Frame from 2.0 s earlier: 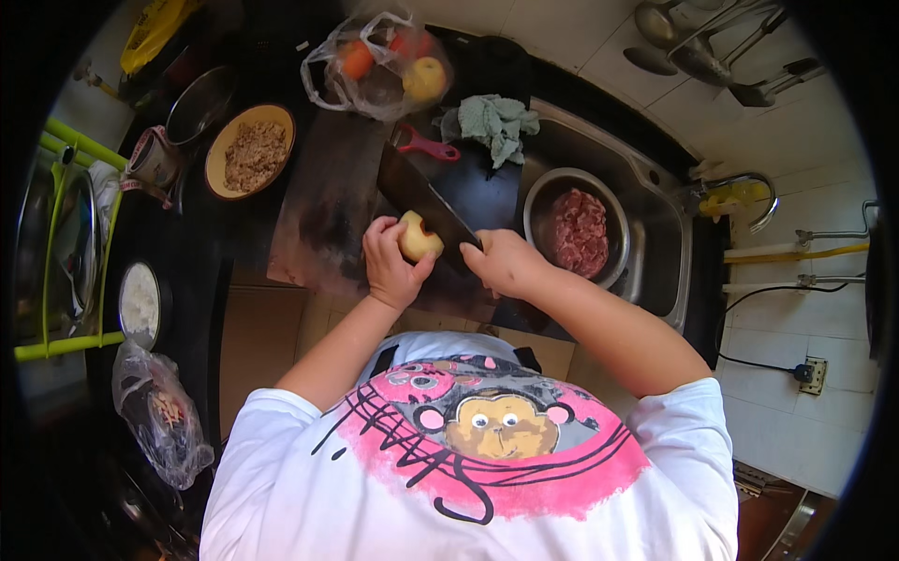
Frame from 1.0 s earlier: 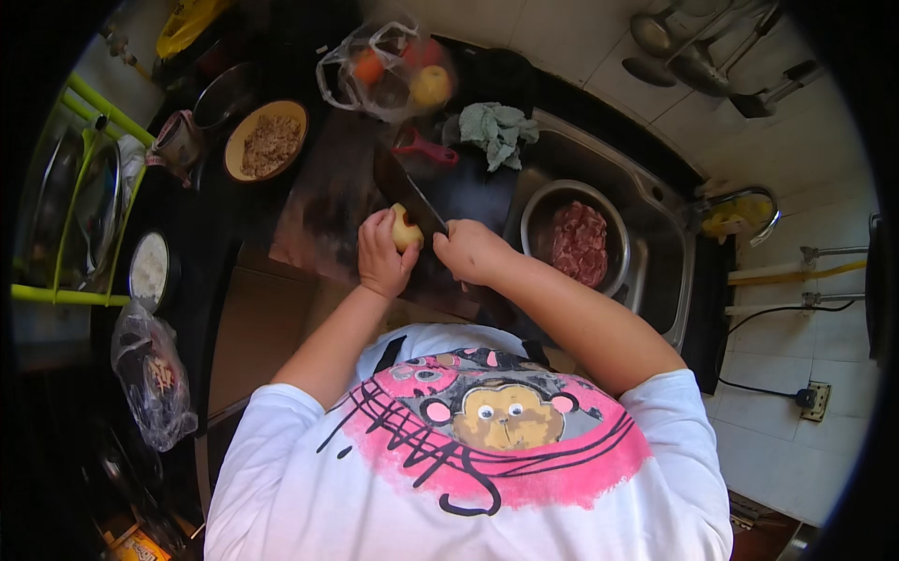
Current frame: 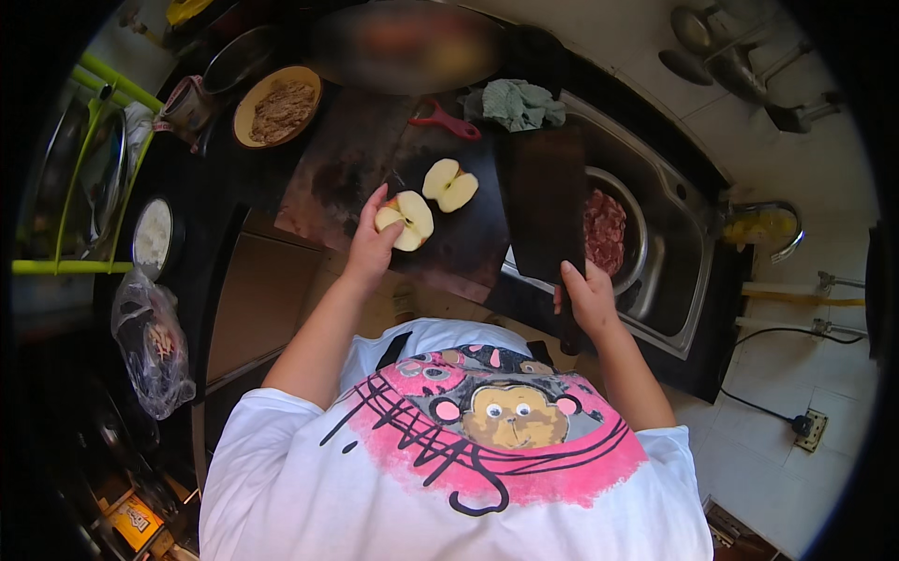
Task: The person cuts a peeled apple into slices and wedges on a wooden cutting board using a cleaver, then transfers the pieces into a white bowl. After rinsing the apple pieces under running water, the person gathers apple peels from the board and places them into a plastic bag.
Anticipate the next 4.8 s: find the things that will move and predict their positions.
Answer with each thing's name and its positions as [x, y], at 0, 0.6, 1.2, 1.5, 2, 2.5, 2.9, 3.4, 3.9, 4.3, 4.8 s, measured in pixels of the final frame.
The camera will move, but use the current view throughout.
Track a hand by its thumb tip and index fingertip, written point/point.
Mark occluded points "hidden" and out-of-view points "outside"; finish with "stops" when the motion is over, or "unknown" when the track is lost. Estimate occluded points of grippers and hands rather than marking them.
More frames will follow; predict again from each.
cleaver with wooden handle: [545, 210] [483, 218] [437, 224] [424, 210] [411, 195] [424, 220] [399, 216] [415, 205] [474, 203] [448, 307] [458, 317]
peeled apple, later a wedge: [406, 220] [418, 227] [411, 230] [413, 222] [409, 228] [404, 238] [403, 240] [400, 240] [398, 248] [432, 232] [458, 238]
left hand: [401, 223]/[385, 186] [405, 224]/[393, 208] [405, 223]/[390, 215] [406, 218]/[394, 208] [403, 221]/[390, 211] [393, 228]/[381, 221] [391, 231]/[381, 223] [395, 235]/[380, 218] [404, 260]/[384, 235] [433, 240]/[444, 224] [442, 238]/[480, 237]
right hand: [563, 264]/[559, 280] [516, 274]/[521, 286] [484, 275]/[495, 276] [473, 269]/[489, 272] [448, 241]/[463, 251] [474, 273]/[487, 279] [452, 267]/[470, 272] [457, 250]/[469, 259] [510, 270]/[519, 276] [549, 320]/[536, 287] [559, 335]/[547, 303]

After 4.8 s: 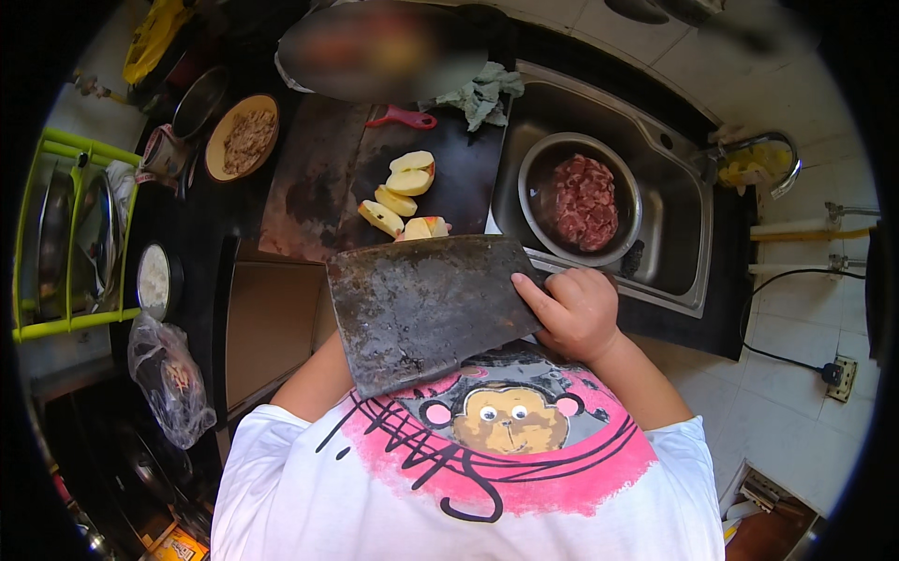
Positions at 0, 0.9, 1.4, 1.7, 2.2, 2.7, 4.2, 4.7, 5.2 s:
cleaver with wooden handle: [430, 307] [446, 234] [401, 309] [404, 318] [433, 301] [415, 318] [431, 291] [512, 179] [479, 173]
peeled apple, later a wedge: [423, 229] [384, 274] [383, 224] [396, 231] [380, 227] [389, 231] [401, 231] [396, 238] [424, 267]
left hand: [405, 231]/[446, 223] [370, 272]/[403, 249] [361, 214]/[399, 222] [368, 211]/[403, 218] [354, 225]/[391, 216] [350, 223]/[398, 211] [354, 227]/[404, 221] [368, 216]/[407, 218] [408, 226]/[449, 245]
right hand: [541, 312]/[519, 279] [531, 269]/[520, 243] [515, 305]/[491, 269] [517, 315]/[493, 276] [536, 305]/[514, 270] [515, 323]/[501, 283] [526, 298]/[509, 265] [553, 263]/[555, 273] [557, 240]/[546, 253]

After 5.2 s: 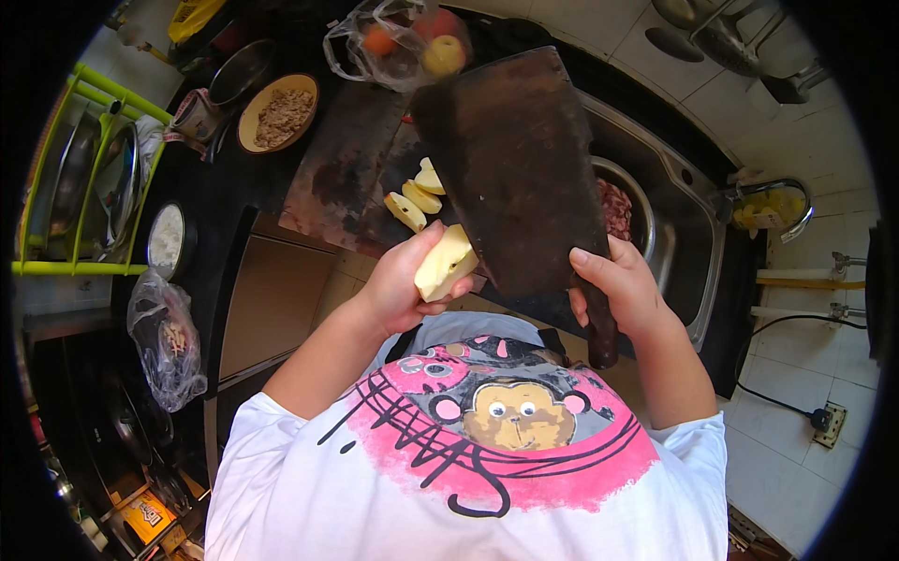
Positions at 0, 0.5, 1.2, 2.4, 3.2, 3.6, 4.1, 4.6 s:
cleaver with wooden handle: [511, 180] [517, 169] [494, 175] [483, 166] [511, 178] [494, 242] [538, 179] [509, 143]
peeled apple, later a wedge: [445, 262] [451, 256] [449, 268] [447, 245] [388, 187] [360, 162] [368, 229] [344, 237]
left hand: [435, 220]/[472, 244] [432, 213]/[473, 232] [446, 217]/[476, 246] [425, 213]/[455, 234] [401, 185]/[395, 177] [381, 158]/[370, 148] [376, 224]/[374, 211] [334, 228]/[344, 218]
right hand: [576, 252]/[564, 264] [564, 243]/[553, 253] [562, 235]/[552, 251] [533, 218]/[529, 233] [537, 223]/[536, 238] [564, 282]/[562, 240] [566, 254]/[578, 230] [519, 212]/[528, 183]

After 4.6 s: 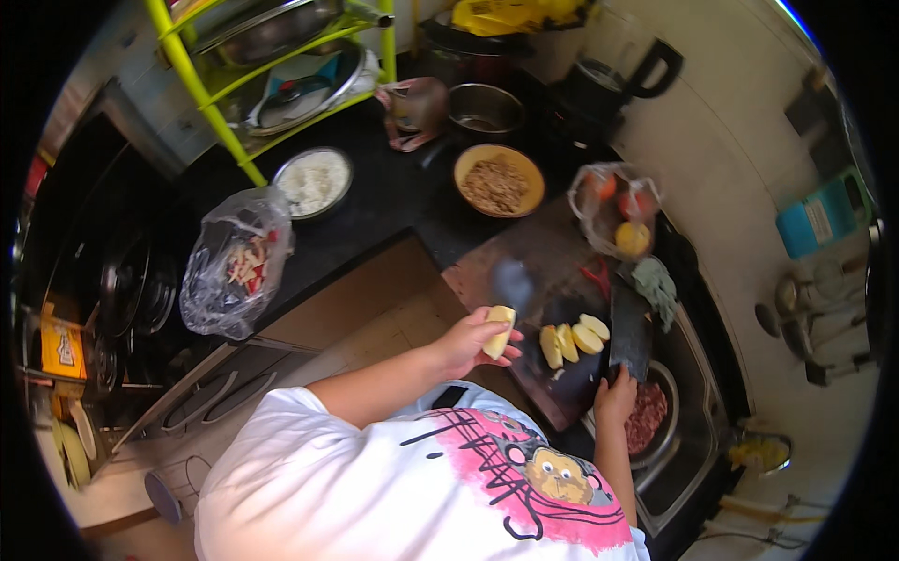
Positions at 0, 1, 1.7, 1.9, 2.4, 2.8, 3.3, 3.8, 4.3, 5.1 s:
cleaver with wooden handle: [629, 330] hidden hidden hidden hidden hidden hidden hidden hidden [610, 331]
peeled apple, later a wedge: [499, 330] [575, 459] outside outside outside outside outside outside outside [494, 533]
wide white bowl with dark rim: hidden outside outside outside outside outside outside outside outside [494, 537]
left hand: [504, 322]/[509, 316] [582, 460]/[588, 458] outside outside outside outside outside outside outside [444, 513]/[457, 498]
right hand: [605, 381]/[624, 365] [576, 507]/[570, 511] outside outside outside unknown

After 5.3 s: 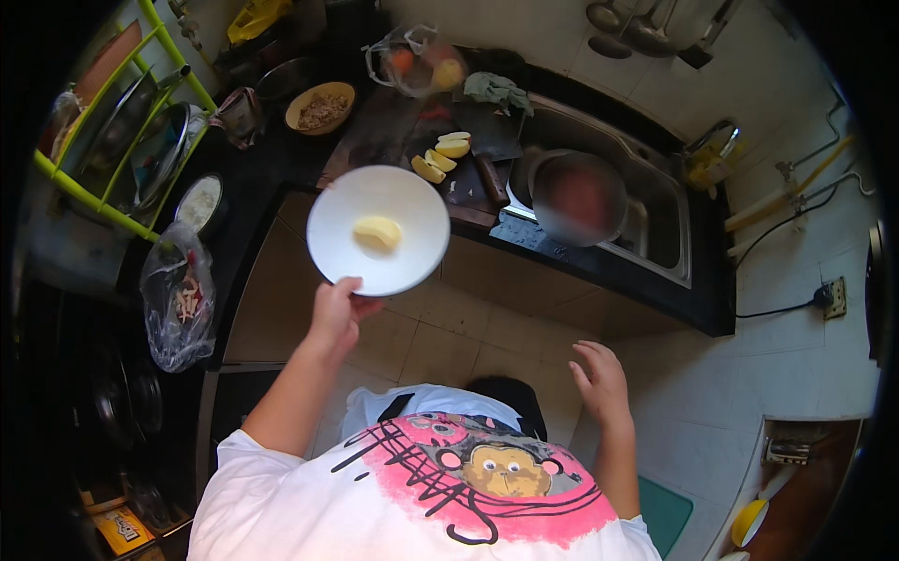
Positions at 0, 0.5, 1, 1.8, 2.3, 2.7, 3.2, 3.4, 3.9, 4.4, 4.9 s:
cleaver with wooden handle: [486, 144] [486, 144] [486, 144] [486, 144] [489, 138] [425, 146] [403, 168] [400, 169] [435, 160] [411, 168] [408, 171]
peeled apple, later a wedge: [377, 233] [349, 159] [362, 143] stops
apple slice with core: [427, 170] [427, 170] [426, 171] [416, 162] [399, 143] [404, 123] [413, 96] [412, 106] [420, 122] [427, 135] [424, 132]
wide white bowl with dark rim: [378, 231] [340, 165] [358, 156] [360, 130] stops
left hand: [358, 279]/[366, 270] [328, 198]/[333, 196] [336, 180]/[349, 189] [413, 156]/[418, 161] [389, 133]/[405, 143] [404, 123]/[425, 125] [417, 95]/[443, 115] [412, 102]/[438, 120] [407, 118]/[432, 127] [425, 157]/[424, 141] [416, 136]/[434, 146]
right hand: [576, 365]/[581, 349] [536, 231]/[535, 227] [439, 198]/[444, 186] [442, 174]/[444, 177] [500, 187]/[511, 153] [478, 174]/[479, 142] [471, 185]/[468, 149] [471, 184]/[466, 149] [492, 182]/[492, 151] [486, 187]/[481, 148] [487, 190]/[481, 148]

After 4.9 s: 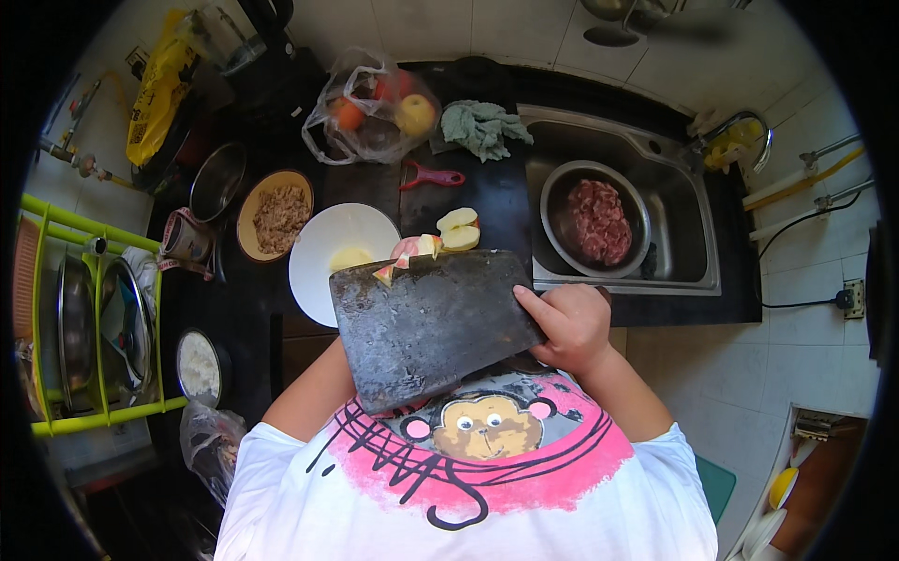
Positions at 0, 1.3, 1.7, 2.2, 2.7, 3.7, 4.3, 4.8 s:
cleaver with wooden handle: [433, 324] [443, 337] [489, 281] [420, 350] [436, 332] [507, 202] [490, 214] [488, 205]
apple slice with core: [427, 245] [433, 264] [417, 286] [417, 255] [414, 260] [415, 261] [426, 276] [429, 267]
left hand: [417, 251]/[442, 252] [429, 260]/[453, 276] [410, 257]/[435, 269] [395, 239]/[423, 244] [396, 240]/[428, 251] [410, 245]/[436, 253] [427, 250]/[440, 272] [424, 243]/[441, 260]
right hand: [534, 330]/[521, 290] [537, 346]/[530, 308] [555, 322]/[552, 293] [520, 353]/[508, 316] [522, 342]/[514, 308] [549, 287]/[548, 300] [542, 256]/[548, 289] [534, 250]/[537, 276]

